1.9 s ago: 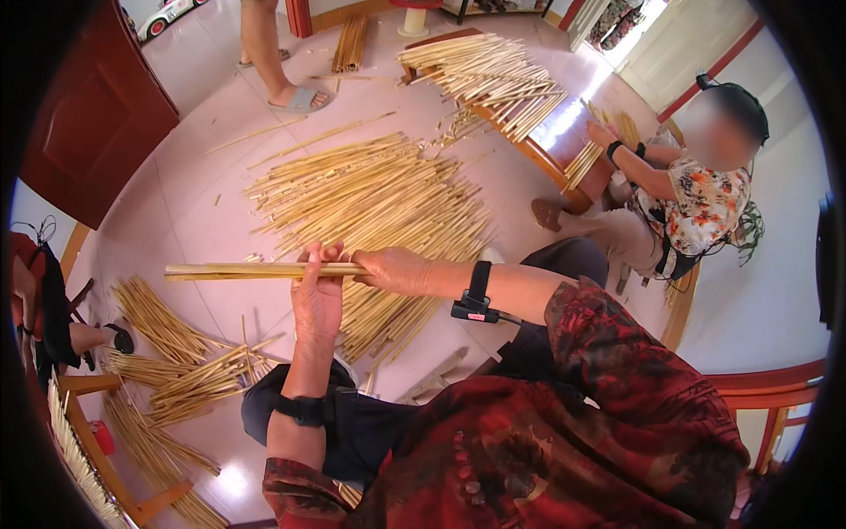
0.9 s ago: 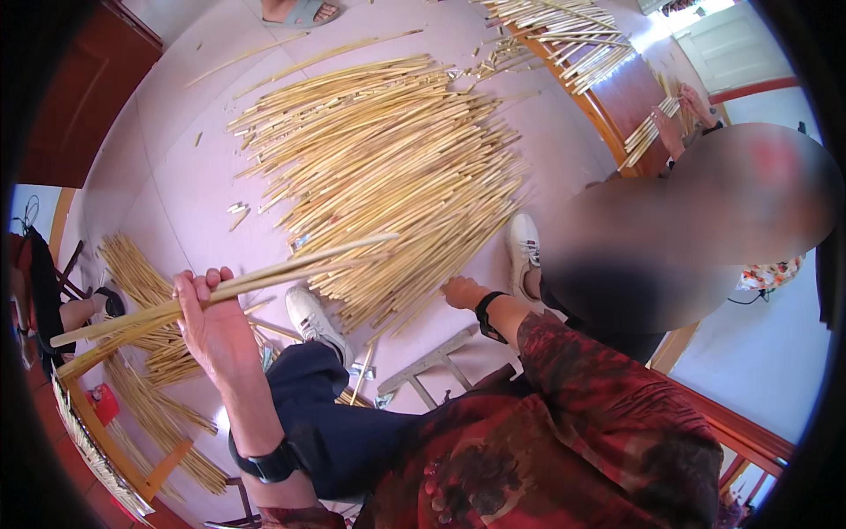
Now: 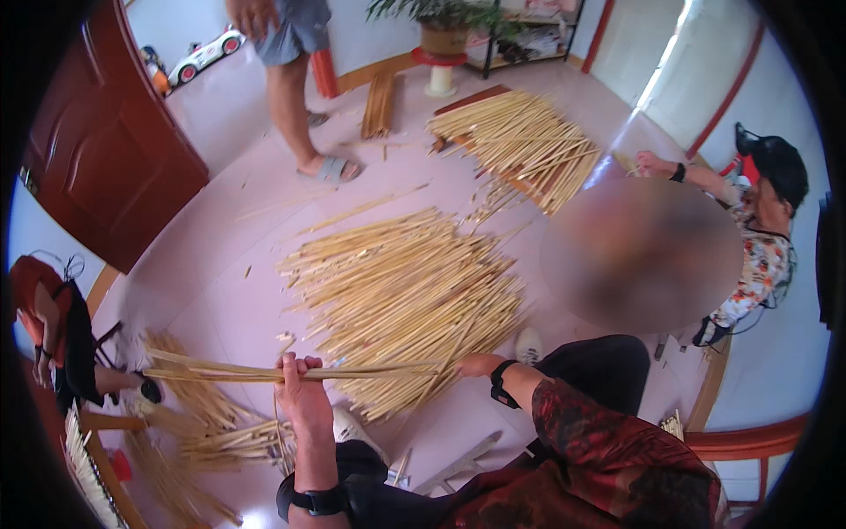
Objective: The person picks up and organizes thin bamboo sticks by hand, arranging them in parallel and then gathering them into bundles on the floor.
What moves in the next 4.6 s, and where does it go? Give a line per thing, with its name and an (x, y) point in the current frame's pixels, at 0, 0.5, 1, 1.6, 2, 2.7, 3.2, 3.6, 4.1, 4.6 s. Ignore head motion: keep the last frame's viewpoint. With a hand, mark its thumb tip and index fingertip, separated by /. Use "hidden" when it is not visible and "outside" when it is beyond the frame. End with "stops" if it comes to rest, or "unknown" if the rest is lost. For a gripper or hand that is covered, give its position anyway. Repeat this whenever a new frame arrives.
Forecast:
bundle of bamboo sticks: (297, 373) (297, 357) (279, 363) (268, 374) (277, 380) (298, 385) (293, 377) (305, 370) (300, 363) (304, 357)
left hand: (283, 357)/(288, 357) (283, 336)/(287, 340) (275, 341)/(279, 342) (261, 352)/(267, 350) (257, 361)/(266, 359) (277, 369)/(285, 365) (296, 361)/(301, 358) (309, 351)/(311, 351) (296, 341)/(305, 339) (291, 344)/(302, 335)
right hand: (462, 375)/(461, 374) (462, 326)/(458, 320) (437, 339)/(428, 329) (438, 316)/(430, 306) (472, 413)/(479, 414) (446, 361)/(445, 363) (450, 352)/(450, 359) (457, 352)/(456, 351) (406, 322)/(402, 311) (373, 378)/(373, 376)

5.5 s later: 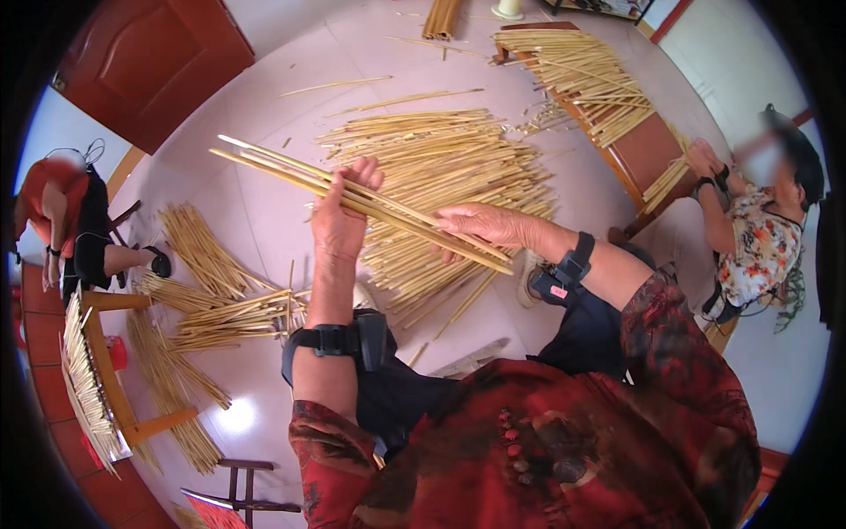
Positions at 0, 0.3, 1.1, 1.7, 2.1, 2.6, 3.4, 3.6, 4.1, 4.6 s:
bundle of bamboo sticks: (364, 201) (366, 205) (322, 215) (320, 239) (321, 244) (330, 233) (343, 219) (342, 222) (380, 246) (362, 278)
left hand: (336, 174)/(350, 170) (336, 175)/(349, 170) (330, 193)/(339, 194) (337, 209)/(345, 209) (341, 215)/(350, 215) (351, 208)/(360, 209) (354, 206)/(367, 201) (362, 212)/(376, 206) (367, 228)/(377, 215) (369, 238)/(378, 237)
right hand: (441, 220)/(433, 238) (434, 234)/(430, 250) (482, 300)/(485, 302) (462, 259)/(464, 266) (458, 240)/(457, 244) (471, 256)/(473, 257) (431, 261)/(424, 235) (431, 266)/(425, 243) (448, 286)/(434, 294) (439, 298)/(435, 300)

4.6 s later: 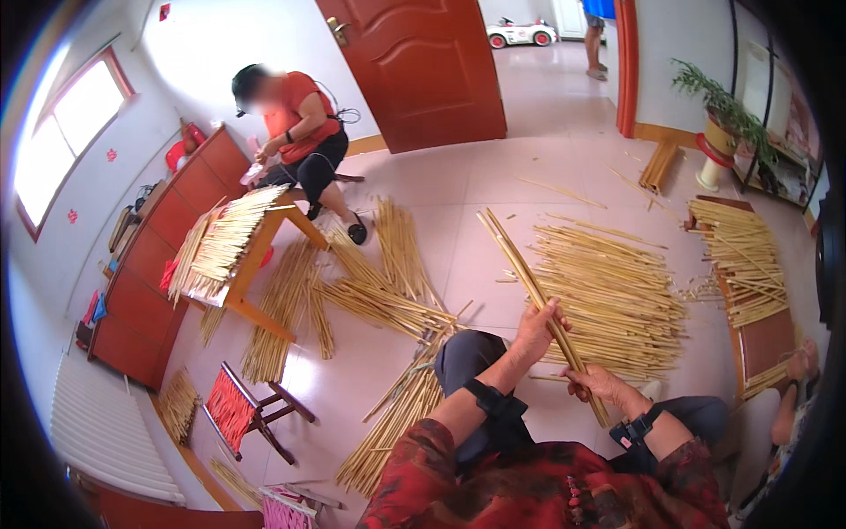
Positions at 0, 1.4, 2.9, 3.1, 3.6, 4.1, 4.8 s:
bundle of bamboo sticks: (545, 311) (442, 432) hidden hidden hidden hidden hidden
left hand: (552, 300)/(557, 304) (561, 280)/(569, 289) (589, 278)/(590, 290) (584, 279)/(586, 291) (576, 276)/(578, 288) (578, 279)/(579, 289) (572, 272)/(576, 280)
right hand: (568, 372)/(562, 376) (623, 378)/(625, 376) (620, 401)/(619, 397) (608, 390)/(606, 381) (604, 379)/(603, 375) (602, 382)/(600, 379) (609, 360)/(611, 365)

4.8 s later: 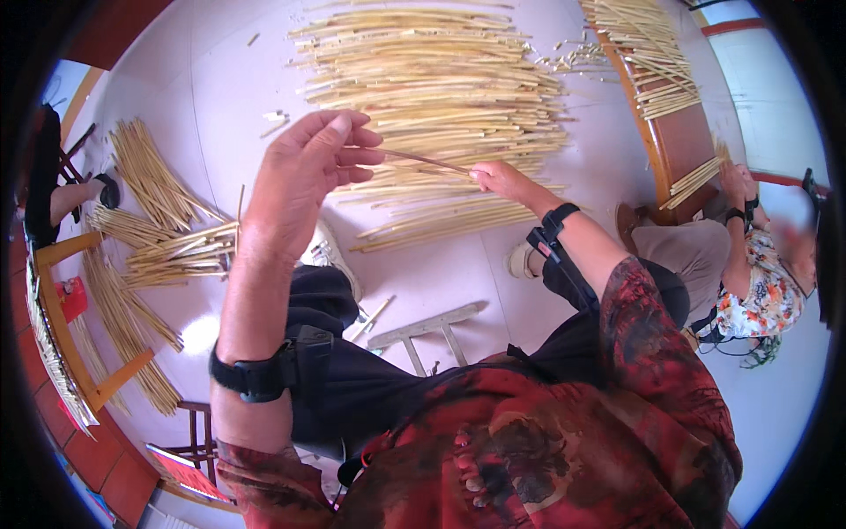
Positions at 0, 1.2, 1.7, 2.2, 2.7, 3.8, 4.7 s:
dark curved bamboo stick: (416, 159) (362, 85) (351, 70) (323, 62) (324, 38) (370, 54) (410, 84)
pale bamboo stick: hidden (380, 95) (365, 86) (345, 84) (346, 74) (445, 26) (459, 58)
left hand: (344, 112)/(365, 115) (246, 65)/(270, 55) (245, 59)/(267, 43) (258, 58)/(286, 25) (274, 52)/(300, 15) (367, 43)/(382, 39) (382, 57)/(401, 56)
right hand: (474, 175)/(478, 178) (554, 120)/(513, 123) (547, 159)/(521, 149) (538, 166)/(521, 168) (531, 162)/(516, 172) (536, 155)/(515, 154) (530, 169)/(515, 160)

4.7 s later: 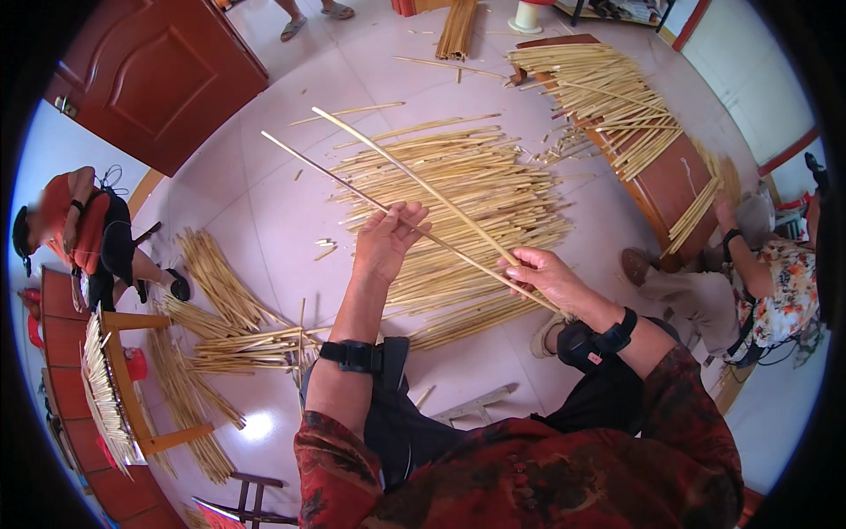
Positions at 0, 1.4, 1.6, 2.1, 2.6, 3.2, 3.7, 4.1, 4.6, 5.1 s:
dark curved bamboo stick: (412, 227) (302, 238) (307, 241) (326, 244) (332, 226) (322, 233) (322, 232) (325, 234) (317, 237) (295, 241)
pale bamboo stick: (443, 200) (392, 115) (462, 136) (527, 96) (506, 77) (520, 91) (469, 99) (526, 141) (514, 144) (464, 131)
slightly bent bamboo stick: (449, 65) (449, 65) (449, 65) (449, 65) (449, 65) (449, 65) (412, 110) hidden hidden hidden
short bamboo offcut: (459, 75) (459, 75) (459, 75) (459, 75) (459, 75) (381, 129) (321, 154) stops
left hand: (391, 209)/(404, 205) (312, 243)/(322, 234) (315, 245)/(325, 236) (329, 245)/(340, 237) (341, 235)/(352, 229) (329, 238)/(340, 230) (333, 241)/(345, 233) (333, 239)/(345, 232) (323, 242)/(336, 234) (302, 244)/(311, 234)
right hand: (509, 271)/(499, 267) (437, 118)/(437, 116) (489, 135)/(488, 135) (538, 103)/(535, 105) (505, 88)/(508, 89) (529, 95)/(522, 95) (483, 100)/(484, 101) (553, 136)/(551, 138) (545, 141)/(541, 144) (495, 137)/(493, 135)

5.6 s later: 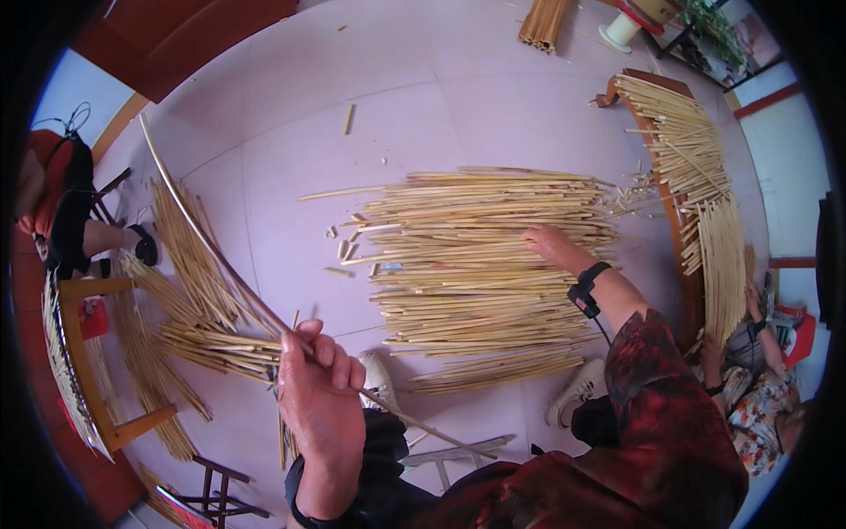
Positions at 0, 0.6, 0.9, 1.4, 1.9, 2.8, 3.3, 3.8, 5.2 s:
dark curved bamboo stick: (291, 335) (314, 329) (314, 326) (328, 324) (330, 334) (318, 320) (319, 317) (316, 317) (364, 352)
long pale bamboo stick: (374, 189) (374, 189) (374, 189) (374, 189) (374, 189) (374, 189) (374, 189) (386, 169) (573, 266)
left hand: (285, 341)/(315, 326) (307, 341)/(334, 335) (315, 340)/(342, 335) (334, 344)/(358, 340) (333, 351)/(357, 344) (328, 348)/(348, 339) (333, 346)/(355, 337) (337, 352)/(359, 343) (364, 363)/(387, 350)
right hand: (530, 247)/(526, 240) (505, 176)/(501, 176) (499, 181)/(497, 180) (501, 182)/(497, 179) (500, 227)/(485, 218) (499, 169)/(493, 159) (492, 177)/(485, 169) (498, 173)/(494, 171) (577, 267)/(573, 257)

